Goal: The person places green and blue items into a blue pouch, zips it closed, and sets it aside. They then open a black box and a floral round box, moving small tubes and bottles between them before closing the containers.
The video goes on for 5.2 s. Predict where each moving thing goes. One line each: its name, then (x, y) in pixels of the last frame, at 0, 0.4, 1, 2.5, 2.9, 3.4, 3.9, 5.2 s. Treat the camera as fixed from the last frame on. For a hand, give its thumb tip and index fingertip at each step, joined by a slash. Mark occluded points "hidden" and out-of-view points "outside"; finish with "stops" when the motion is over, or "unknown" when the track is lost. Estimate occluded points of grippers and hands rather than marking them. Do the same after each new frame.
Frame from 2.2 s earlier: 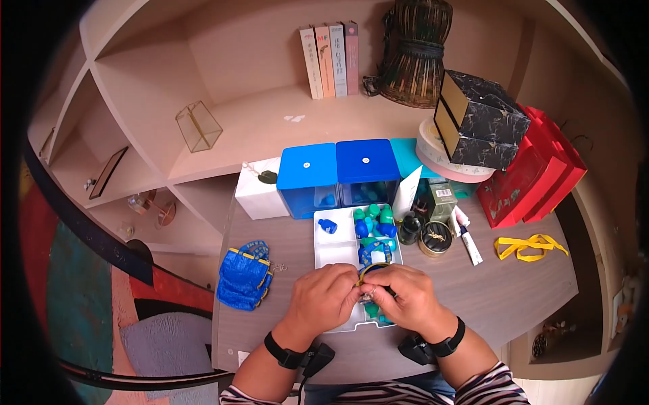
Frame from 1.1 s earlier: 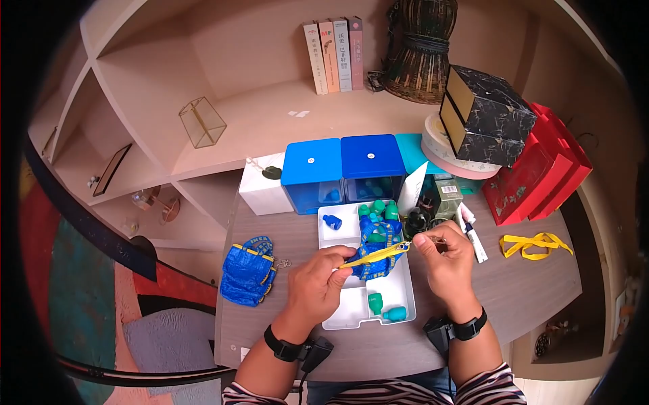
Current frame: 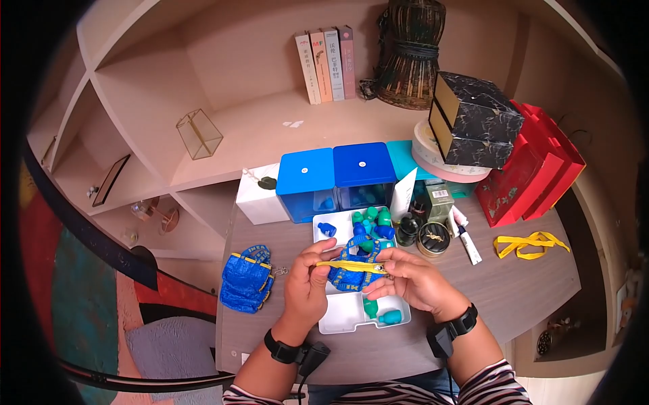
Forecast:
small blue pouch with yellow zipper: (353, 271) (353, 271) (343, 275) (309, 259) (276, 242) (281, 239) (287, 238) (287, 238)
small blue pouch with yellow zipper: (245, 280) (245, 280) (245, 280) (245, 280) (245, 280) (245, 280) (245, 280) (264, 298)
small green bottle: (370, 307) (370, 307) (370, 307) (370, 307) (370, 307) (370, 307) (369, 305) (383, 311)
left hand: (329, 268)/(327, 261) (329, 270)/(327, 262) (351, 280)/(332, 259) (322, 268)/(280, 222) (284, 242)/(243, 226) (282, 252)/(266, 238) (298, 258)/(280, 237) (263, 272)/(253, 266)
right hand: (388, 258)/(369, 256) (386, 257)/(372, 254) (381, 257)/(386, 267) (376, 264)/(382, 263) (374, 267)/(381, 263) (374, 268)/(380, 265) (374, 310)/(369, 300) (384, 334)/(380, 307)

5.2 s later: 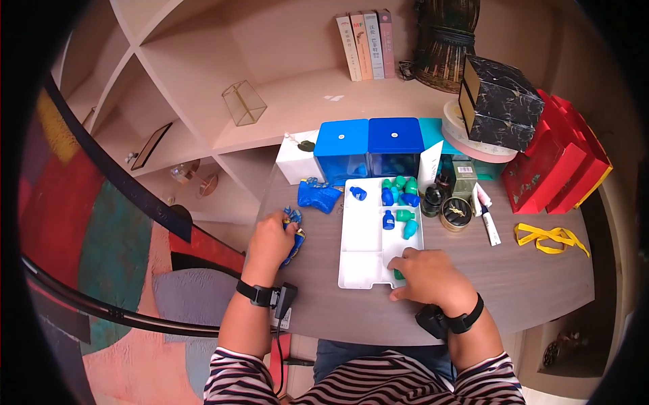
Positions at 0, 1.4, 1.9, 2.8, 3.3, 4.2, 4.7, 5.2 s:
small blue pouch with yellow zipper: (290, 238) (382, 203) (383, 218) (393, 219) (392, 217) (391, 225) (394, 228) (358, 206)
small green bottle: (399, 273) (399, 226) (392, 228) (398, 231) (393, 226) hidden hidden (372, 213)
small teal bottle: hidden (417, 235) (411, 238) (413, 239) (416, 233) (385, 234) (371, 222) (358, 212)
left hand: (293, 225)/(285, 219) (359, 227)/(365, 223) (366, 233)/(369, 228) (371, 239)/(375, 231) (366, 232)/(366, 225) (370, 236)/(369, 228) (373, 239)/(371, 230) (335, 216)/(332, 208)
right hand: (396, 296)/(396, 269) (389, 236)/(408, 223) (384, 240)/(400, 224) (387, 239)/(404, 229) (398, 236)/(405, 227) (396, 241)/(394, 229) (398, 248)/(394, 240) (411, 224)/(409, 211)

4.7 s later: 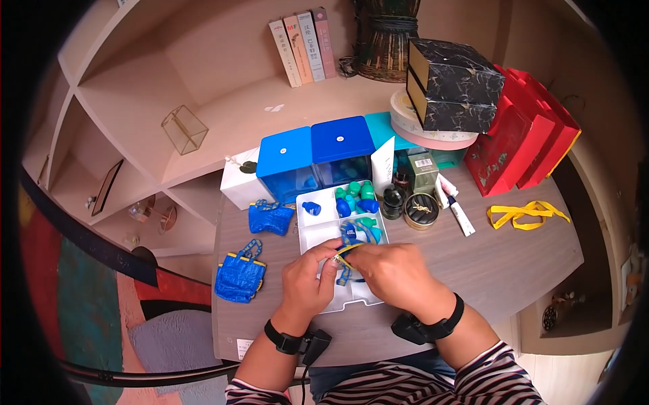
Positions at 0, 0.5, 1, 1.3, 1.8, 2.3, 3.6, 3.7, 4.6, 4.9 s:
small blue pouch with yellow zipper: (349, 255) (315, 231) (322, 234) (326, 236) (330, 237) (346, 249) stops
small green bottle: hidden (328, 230) (333, 232) (337, 235) (343, 237) hidden hidden hidden hidden hidden
small teal bottle: (327, 241) (312, 231) (318, 234) (321, 236) (328, 237) hidden hidden hidden hidden hidden
small green bottle: (367, 223) (367, 223) (363, 248) (369, 266) (362, 265) (353, 247) hidden hidden (358, 249) (354, 244)
small teal bottle: (375, 234) (375, 234) hidden hidden hidden hidden (343, 250) (343, 250) (341, 249) (336, 246)
left hand: (334, 259)/(330, 250) (289, 240)/(284, 232) (295, 241)/(290, 234) (298, 243)/(294, 235) (302, 246)/(297, 236) (329, 256)/(326, 247) (334, 258)/(330, 250) (334, 259)/(331, 251) (325, 257)/(321, 247) (327, 264)/(316, 245)
right hand: (363, 264)/(357, 257) (373, 235)/(367, 222) (363, 260)/(355, 233) (371, 272)/(359, 249) (376, 269)/(367, 259) (354, 269)/(351, 236) (356, 260)/(350, 250) (359, 261)/(351, 253) (356, 255)/(363, 236) (355, 256)/(358, 230)

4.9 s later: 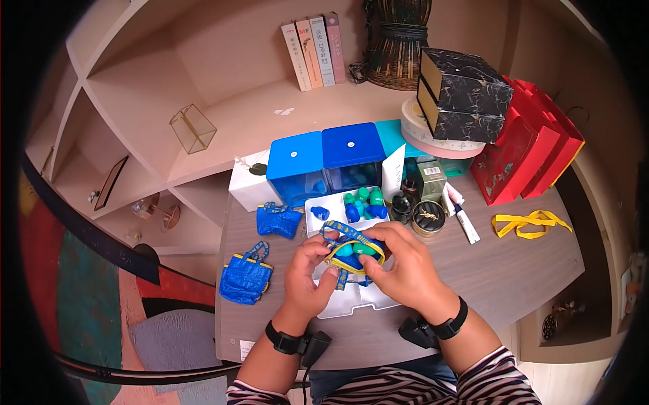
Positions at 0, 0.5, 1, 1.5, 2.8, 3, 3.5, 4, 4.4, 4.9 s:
small blue pouch with yellow zipper: (355, 256) (356, 257) (339, 256) (343, 255) (351, 258) (351, 259) (348, 259) (350, 264) stops
small green bottle: (363, 249) (361, 259) (349, 251) (345, 246) hidden hidden hidden hidden hidden hidden
left hand: (336, 267)/(326, 248) (339, 271)/(336, 248) (335, 267)/(323, 238) (328, 262)/(317, 239) (349, 269)/(339, 253) (354, 272)/(342, 254) (347, 264)/(341, 251) (353, 268)/(347, 254) (346, 265)/(342, 247) (352, 277)/(351, 253)
right hand: (364, 260)/(369, 235) (364, 255)/(372, 236) (359, 262)/(366, 239) (355, 265)/(364, 250) (352, 268)/(359, 239) (358, 263)/(360, 241) (363, 257)/(364, 237) (364, 263)/(364, 249) (354, 273)/(359, 260) (365, 263)/(368, 260)

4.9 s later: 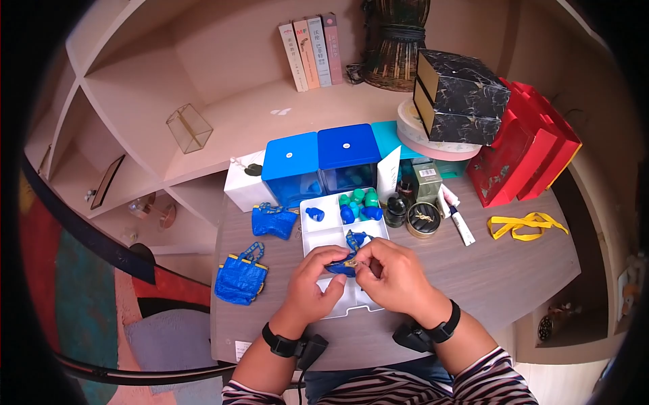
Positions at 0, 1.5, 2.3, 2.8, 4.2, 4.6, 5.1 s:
small blue pouch with yellow zipper: (343, 266) (342, 276) (276, 225) (279, 218) stops
small blue pouch with yellow zipper: (239, 280) (239, 280) (239, 280) (239, 280) (236, 242) (310, 234) (329, 243)
left hand: (346, 278)/(345, 255) (311, 255)/(310, 247) (263, 226)/(252, 212) (260, 222)/(242, 209) (214, 244)/(214, 240) (293, 252)/(285, 233) (308, 258)/(298, 249)
right hand: (359, 264)/(362, 261) (337, 292)/(346, 261) (367, 244)/(377, 227) (370, 244)/(375, 235) (368, 256)/(363, 237) (363, 266)/(353, 248) (366, 252)/(370, 244)

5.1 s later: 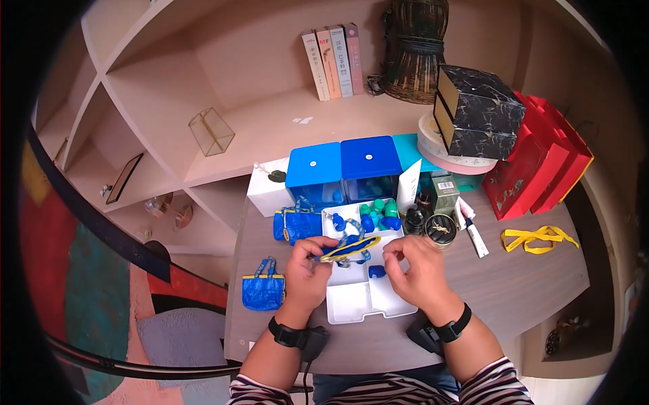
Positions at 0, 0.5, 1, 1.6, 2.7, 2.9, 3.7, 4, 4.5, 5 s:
small blue pouch with yellow zipper: (350, 250) (358, 252) (349, 250) (351, 257) (360, 249) (366, 248) (370, 259) (364, 257) (353, 247) (342, 257)
small dark blue bottle: (377, 271) (377, 271) (373, 277) (357, 267) (384, 250) (376, 257) (376, 262) (366, 257) (352, 249) hidden
left hand: (329, 264)/(319, 255) (344, 265)/(343, 258) (320, 258)/(327, 246) (333, 260)/(341, 247) (341, 260)/(349, 250) (345, 261)/(352, 251) (357, 266)/(363, 255) (348, 258)/(354, 248) (324, 251)/(329, 242) (309, 255)/(313, 248)
right hand: (385, 260)/(390, 253) (371, 273)/(375, 262) (378, 282)/(371, 268) (370, 273)/(372, 259) (386, 256)/(390, 244) (372, 268)/(382, 249) (368, 273)/(379, 253) (372, 276)/(367, 263) (391, 252)/(393, 234) (395, 237)/(393, 219)

